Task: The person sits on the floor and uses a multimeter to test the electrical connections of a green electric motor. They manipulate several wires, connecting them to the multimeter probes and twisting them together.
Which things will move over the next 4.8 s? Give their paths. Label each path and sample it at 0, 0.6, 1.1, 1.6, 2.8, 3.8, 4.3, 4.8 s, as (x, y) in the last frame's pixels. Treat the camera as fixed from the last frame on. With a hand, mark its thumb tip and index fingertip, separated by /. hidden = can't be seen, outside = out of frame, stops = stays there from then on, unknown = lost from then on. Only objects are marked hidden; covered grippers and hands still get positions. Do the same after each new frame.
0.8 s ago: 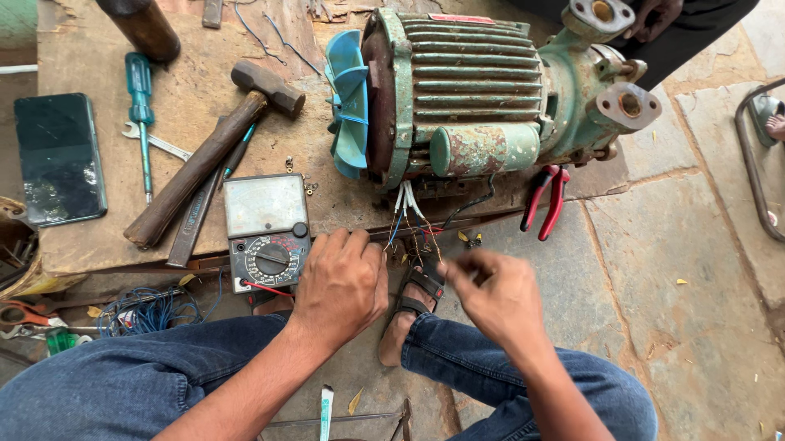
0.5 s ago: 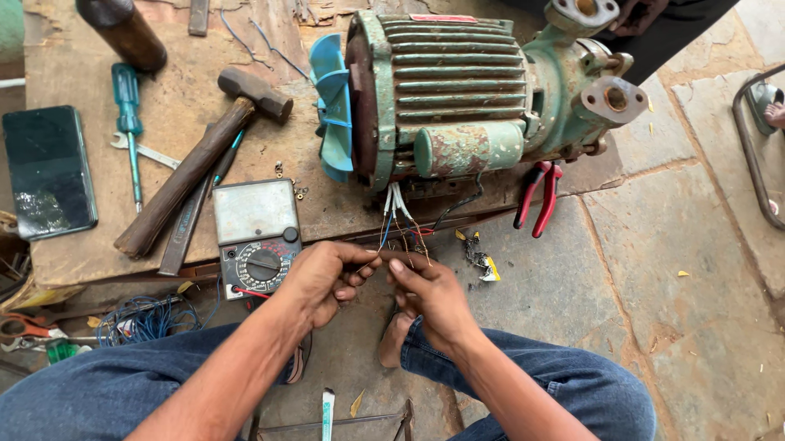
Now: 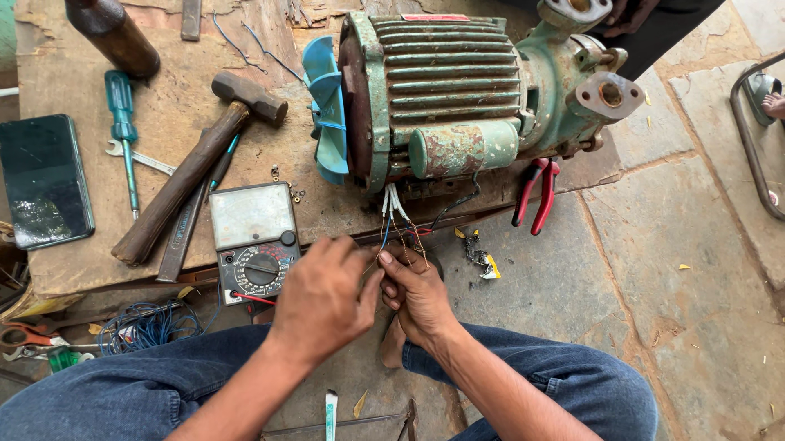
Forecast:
left hand: (375, 270)/(363, 261) (364, 268)/(364, 249) (372, 261)/(375, 276) (340, 225)/(339, 244) (233, 173)/(248, 189) (214, 165)/(234, 184) (216, 159)/(236, 183) (214, 153)/(234, 180)
right hand: (386, 256)/(377, 255) (383, 254)/(373, 251) (388, 258)/(375, 260) (363, 302)/(366, 313) (434, 255)/(441, 240) (439, 289)/(439, 269) (373, 433)/(377, 400) (376, 411)/(381, 382)

